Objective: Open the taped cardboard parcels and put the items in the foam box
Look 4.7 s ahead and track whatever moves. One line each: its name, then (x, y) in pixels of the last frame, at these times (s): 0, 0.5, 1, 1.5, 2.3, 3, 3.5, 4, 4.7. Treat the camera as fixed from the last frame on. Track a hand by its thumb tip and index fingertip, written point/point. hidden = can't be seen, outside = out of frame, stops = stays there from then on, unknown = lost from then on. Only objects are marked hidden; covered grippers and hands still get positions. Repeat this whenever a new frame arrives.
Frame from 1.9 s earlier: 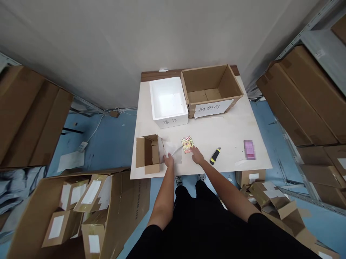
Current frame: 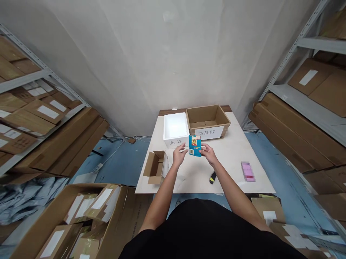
small open cardboard box: (156, 166) (156, 166) (156, 166) (156, 166) (156, 166) (158, 164) (166, 167) (173, 163) (274, 200)
colorful yellow packet: (195, 145) (189, 142) (183, 128) (181, 134) stops
translucent white wrapping: (182, 175) (182, 175) (182, 175) (182, 175) (192, 172) (167, 162) (157, 167) (167, 161) (282, 201)
left hand: (191, 150)/(188, 143) (184, 147)/(183, 140) (171, 127)/(169, 124) (171, 145)/(170, 142) (185, 184)/(190, 177) (159, 167)/(161, 163) (157, 183)/(158, 179) (164, 179)/(167, 177) (255, 205)/(258, 207)
right hand: (198, 151)/(198, 145) (196, 146)/(196, 140) (183, 128)/(185, 125) (180, 146)/(180, 143) (194, 177)/(195, 169) (171, 162)/(172, 164) (156, 177)/(157, 177) (172, 181)/(172, 173) (270, 221)/(282, 219)

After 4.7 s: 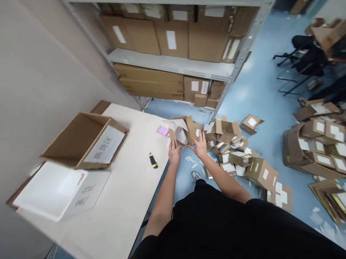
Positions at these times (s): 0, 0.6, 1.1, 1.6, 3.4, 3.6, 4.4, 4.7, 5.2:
small open cardboard box: (184, 132) (231, 122) hidden hidden hidden hidden hidden hidden hidden
translucent white wrapping: (181, 132) (242, 119) hidden hidden hidden hidden hidden hidden hidden
flat taped cardboard parcel with white label: outside outside outside outside outside outside (125, 180) (128, 179) (126, 184)
left hand: (180, 149)/(182, 147) (223, 122)/(224, 113) (184, 133)/(182, 124) (112, 223)/(100, 219) outside outside (123, 190)/(117, 191) (136, 175)/(120, 186) (127, 185)/(117, 186)
right hand: (190, 146)/(191, 139) (243, 127)/(249, 118) (190, 128)/(188, 119) (116, 206)/(99, 205) outside outside (140, 178)/(133, 172) (143, 171)/(135, 163) (157, 164)/(155, 156)

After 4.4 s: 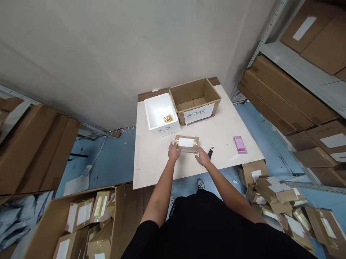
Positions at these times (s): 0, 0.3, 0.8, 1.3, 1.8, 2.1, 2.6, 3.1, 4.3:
flat taped cardboard parcel with white label: (187, 143) (187, 142) (184, 142) (186, 145) (181, 147) (178, 148) (179, 149) stops
black and yellow utility knife: (210, 153) (210, 153) (208, 155) (205, 143) (182, 143) (182, 143) (183, 144) (185, 148) (198, 144)
left hand: (181, 148)/(176, 143) (192, 147)/(179, 142) (183, 147)/(177, 139) (185, 151)/(180, 142) (187, 152)/(179, 141) (184, 154)/(179, 141) stops
right hand: (196, 155)/(195, 146) (202, 152)/(202, 141) (208, 156)/(212, 149) (203, 147)/(206, 139) (183, 145)/(181, 139) (182, 145)/(181, 139) (182, 145)/(181, 140) (183, 152)/(183, 146) (192, 151)/(200, 141)

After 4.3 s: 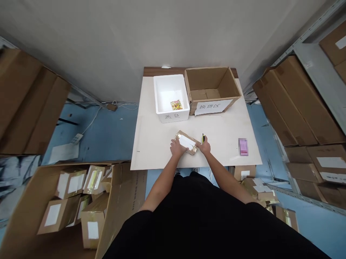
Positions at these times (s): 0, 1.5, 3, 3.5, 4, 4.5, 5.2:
flat taped cardboard parcel with white label: (187, 142) (185, 145) (185, 141) (183, 136) stops
black and yellow utility knife: (203, 139) (205, 150) (192, 125) (198, 127) (203, 141) (202, 141) (203, 145)
left hand: (188, 148)/(177, 138) (191, 153)/(190, 145) (178, 150)/(181, 144) (185, 146)/(187, 136) (189, 143)/(186, 133) stops
right hand: (196, 144)/(205, 137) (203, 149)/(200, 145) (187, 131)/(194, 124) (191, 136)/(198, 127) (202, 140)/(201, 136) (200, 138)/(200, 135) (200, 144)/(200, 140)

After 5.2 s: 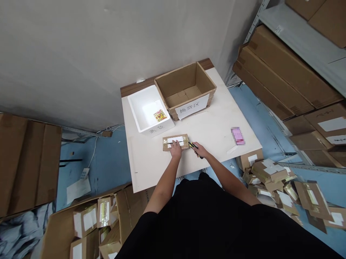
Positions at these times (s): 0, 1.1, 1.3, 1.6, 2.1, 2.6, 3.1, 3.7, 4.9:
flat taped cardboard parcel with white label: (176, 142) (179, 148) (182, 149) (173, 150) (166, 152) (161, 155) (165, 152) stops
black and yellow utility knife: (195, 148) (192, 141) (193, 143) (185, 147) (175, 152) (166, 157) (164, 148) (161, 149) (181, 161)
left hand: (184, 148)/(177, 140) (178, 150)/(171, 146) (182, 153)/(174, 148) (181, 159)/(169, 151) (167, 161)/(162, 154) (157, 158)/(152, 153) (168, 160)/(160, 147) stops
right hand: (192, 148)/(191, 144) (185, 143)/(191, 135) (189, 143)/(192, 144) (182, 145)/(183, 146) (171, 150)/(175, 152) (162, 155)/(165, 155) (164, 149)/(163, 143) (162, 150)/(161, 143) (183, 164)/(180, 160)

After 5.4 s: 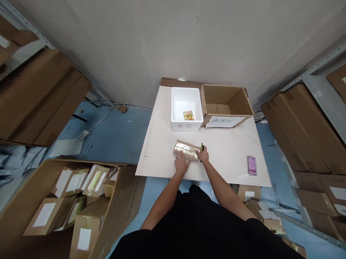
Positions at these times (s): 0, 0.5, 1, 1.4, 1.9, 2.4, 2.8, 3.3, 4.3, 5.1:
black and yellow utility knife: (202, 149) (202, 145) (204, 154) (202, 153) (204, 159) (202, 154) (202, 142) (204, 154) (208, 154) (219, 161)
left hand: (190, 158)/(181, 149) (190, 156)/(191, 147) (189, 155)/(189, 148) (188, 155)/(188, 148) (188, 156)/(189, 148) (190, 156)/(184, 144) (186, 160)/(184, 156) (188, 159)/(195, 151) (195, 157)/(189, 148) (194, 157)/(188, 148)
right hand: (196, 150)/(204, 146) (200, 147)/(203, 142) (202, 154)/(202, 150) (201, 153)/(201, 149) (203, 160)/(202, 155) (199, 155)/(204, 150) (195, 144)/(203, 138) (197, 158)/(206, 150) (207, 153)/(206, 149) (219, 159)/(220, 162)

